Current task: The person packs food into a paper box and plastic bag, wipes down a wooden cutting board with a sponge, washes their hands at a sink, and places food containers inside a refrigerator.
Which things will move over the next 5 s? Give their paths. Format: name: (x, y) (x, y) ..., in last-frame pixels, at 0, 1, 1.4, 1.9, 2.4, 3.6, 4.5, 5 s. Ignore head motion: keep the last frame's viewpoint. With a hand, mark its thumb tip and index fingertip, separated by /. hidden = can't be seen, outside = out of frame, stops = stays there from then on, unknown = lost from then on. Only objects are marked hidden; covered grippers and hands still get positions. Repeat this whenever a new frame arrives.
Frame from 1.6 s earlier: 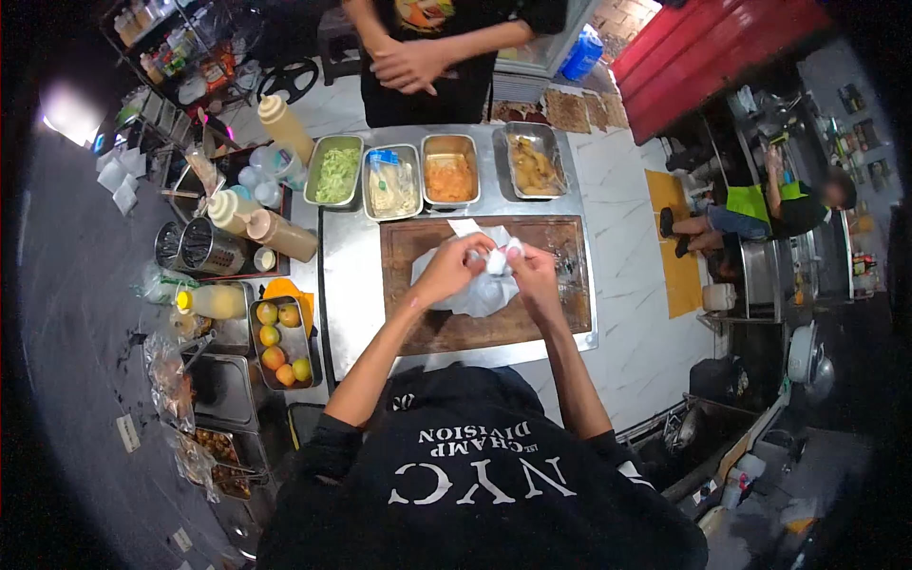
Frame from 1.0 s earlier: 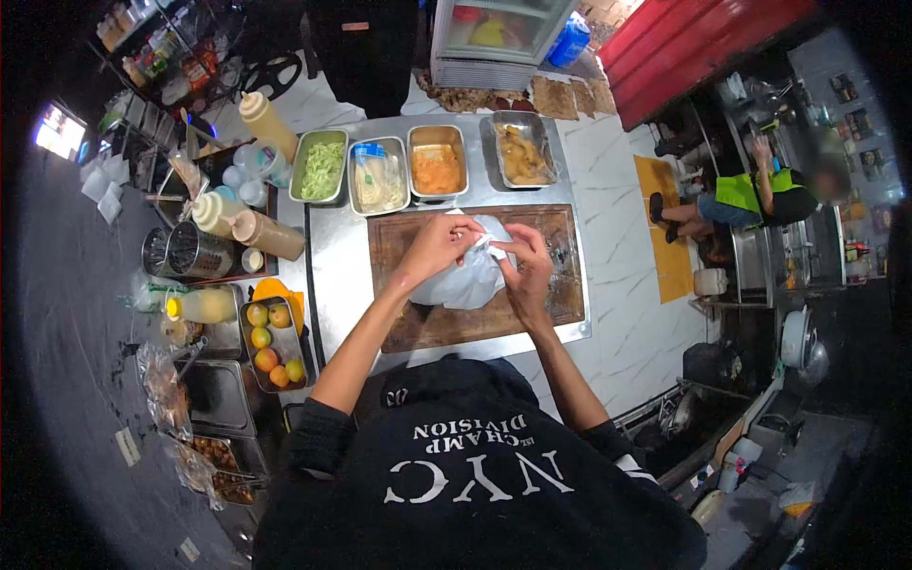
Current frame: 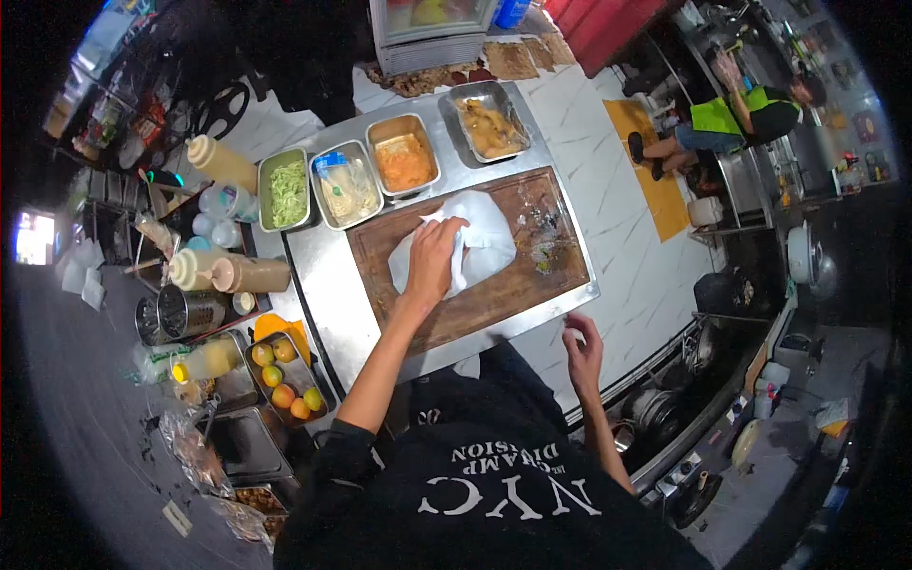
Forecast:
white plastic bag of food: (459, 245) (449, 239) (419, 264) (410, 259) (410, 264) (333, 318) stops
left hand: (463, 247)/(465, 227) (413, 219)/(408, 214) (380, 269)/(376, 260) (379, 297)/(340, 290) (395, 286)/(353, 293) (307, 333)/(292, 334) (648, 318)/(644, 314) (547, 332)/(546, 329)
right hand: (565, 333)/(568, 318) (667, 327)/(665, 322) (643, 318)/(641, 312) (615, 311)/(612, 302) (647, 309)/(645, 299) (611, 296)/(607, 287) (682, 349)/(683, 342) (672, 321)/(667, 314)

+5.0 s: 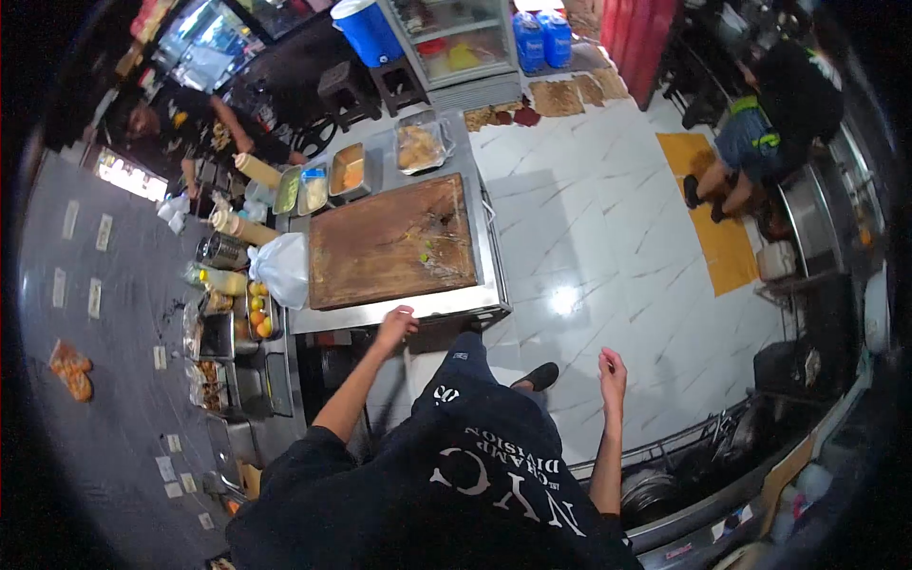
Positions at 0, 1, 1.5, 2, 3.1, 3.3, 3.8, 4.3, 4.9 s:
wooden cutting board: (390, 242) (393, 252) (433, 255) (381, 255) stops
yellow and red wax paper box: (248, 482) (248, 482) (248, 482) (248, 482) (287, 513) (287, 511) (291, 500) outside hidden
left hand: (410, 314)/(415, 313) (315, 258)/(309, 263) (336, 382)/(332, 381) (304, 534)/(305, 535) (292, 549)/(291, 541) (292, 541)/(290, 542) (311, 526)/(317, 529) outside unknown
right hand: (601, 356)/(603, 349) (463, 216)/(461, 227) (492, 228)/(494, 230) (315, 349)/(313, 342) (259, 478)/(261, 472) (274, 480)/(264, 465) (272, 485)/(263, 479) (269, 543)/(262, 547) unknown

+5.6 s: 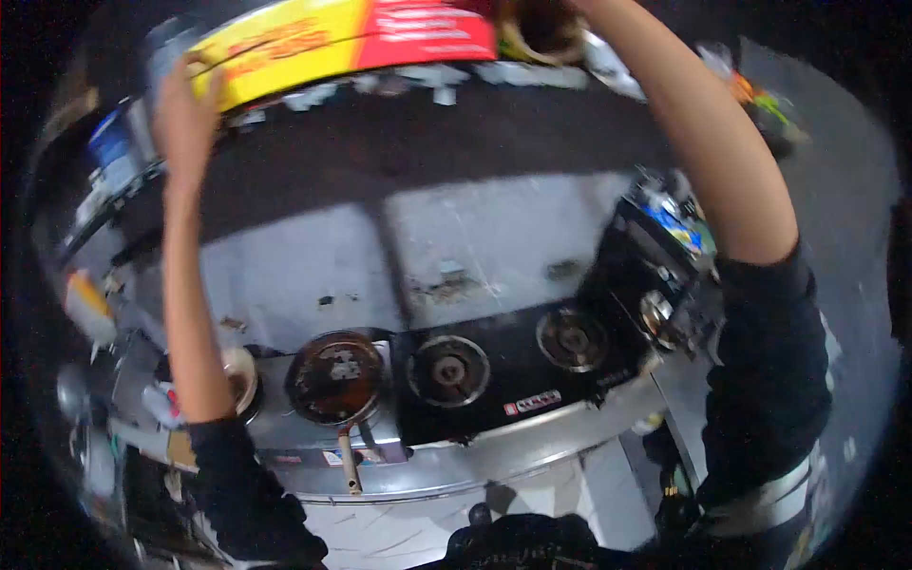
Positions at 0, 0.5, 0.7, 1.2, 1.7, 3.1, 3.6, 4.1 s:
wooden cutting board: hidden hidden hidden hidden outside (687, 449) (698, 442) (698, 442)

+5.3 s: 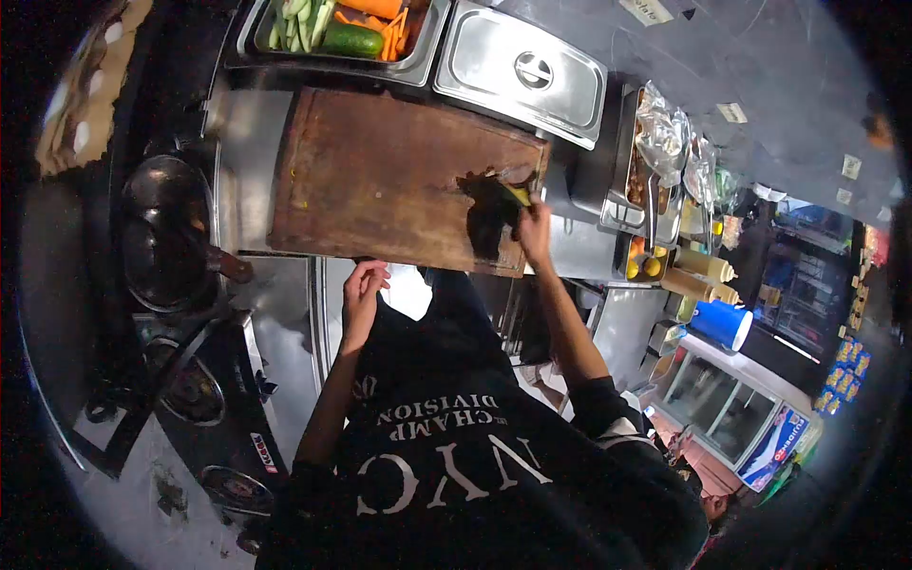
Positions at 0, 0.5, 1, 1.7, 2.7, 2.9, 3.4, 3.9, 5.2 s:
gray and yellow sponge cloth: (506, 192) (473, 208) (462, 201) (323, 233) (331, 218) (334, 247) (401, 198) (456, 252) (503, 210)
left hand: (380, 272)/(384, 266) (421, 295)/(423, 288) (447, 295)/(454, 290) (470, 274)/(442, 264) (465, 279)/(445, 273) (454, 287)/(438, 283) (455, 288)/(452, 281) (439, 285)/(441, 272) (447, 294)/(432, 266)
right hand: (521, 209)/(524, 194) (490, 232)/(485, 211) (488, 206)/(472, 199) (335, 222)/(309, 243) (345, 213)/(316, 216) (349, 235)/(327, 244) (421, 202)/(385, 199) (475, 237)/(448, 251) (498, 229)/(498, 208)

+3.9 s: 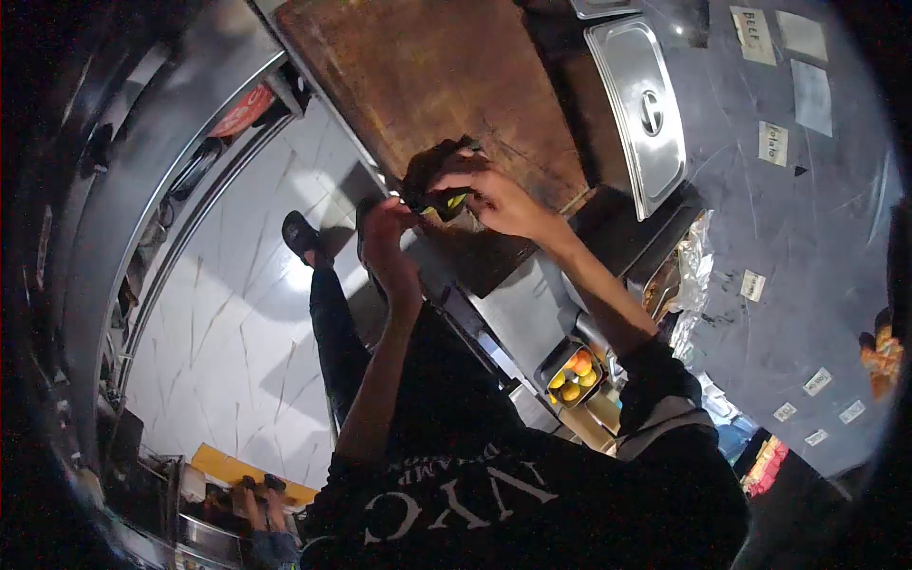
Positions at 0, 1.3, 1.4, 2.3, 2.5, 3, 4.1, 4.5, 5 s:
gray and yellow sponge cloth: (442, 197) (505, 201) (480, 207) (437, 231) (446, 271) (459, 265) (408, 264) (395, 276) (383, 265)
green and yellow food scraps: hidden (477, 215) (444, 214) hidden hidden (382, 226) (381, 233) (366, 214) (360, 212)
left hand: (387, 218)/(401, 207) (383, 241)/(395, 194) (385, 236)/(395, 189) (366, 234)/(388, 197) (350, 226)/(368, 195) (352, 219)/(364, 204) (369, 217)/(380, 207) (336, 201)/(356, 194) (334, 198)/(354, 194)
right hand: (479, 199)/(438, 184) (508, 214)/(522, 196) (480, 220)/(488, 197) (435, 243)/(446, 223) (462, 276)/(457, 256) (448, 272)/(458, 247) (408, 274)/(428, 239) (412, 295)/(414, 245) (398, 275)/(408, 225)

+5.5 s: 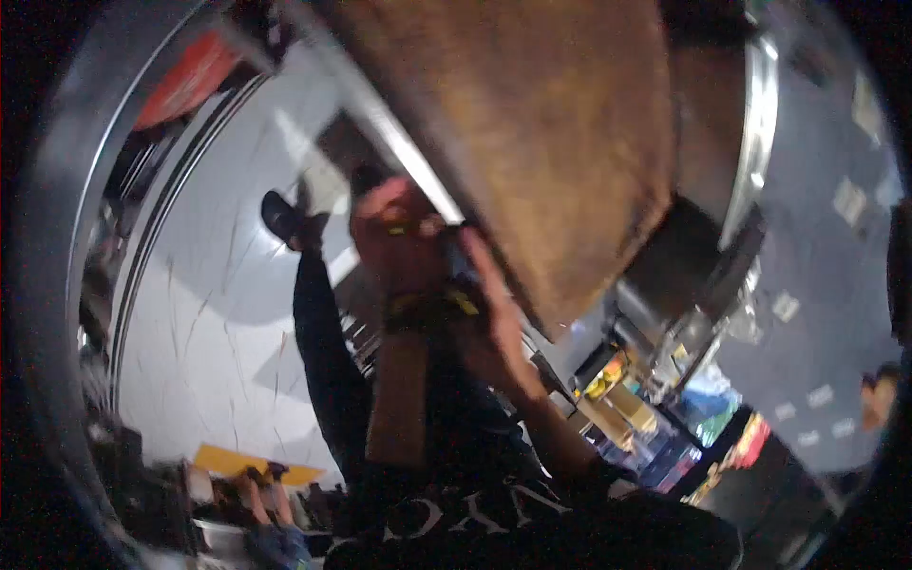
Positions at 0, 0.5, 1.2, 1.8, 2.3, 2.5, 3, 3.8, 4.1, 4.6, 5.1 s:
gray and yellow sponge cloth: (442, 296) (683, 222) (585, 290) (626, 305) (632, 312) (627, 352) hidden hidden hidden hidden hidden
green and yellow food scraps: (405, 229) (444, 332) (488, 369) (483, 363) (473, 414) (465, 445) outside (232, 552) (236, 566) outside hidden
left hand: (366, 208)/(399, 196) (409, 274)/(450, 270) (481, 353)/(498, 320) (472, 338)/(494, 313) (464, 391)/(465, 404) (457, 433)/(474, 408) outside (234, 553)/(226, 556) outside/(229, 561) outside (151, 548)/(148, 542)
right hand: (441, 320)/(447, 245) (684, 241)/(697, 221) (601, 303)/(613, 279) (644, 301)/(637, 277) (613, 337)/(641, 312) (610, 364)/(633, 347) (488, 433)/(527, 420) (151, 483)/(147, 472) (155, 546)/(152, 540) (147, 534)/(144, 526) (141, 543)/(140, 538)

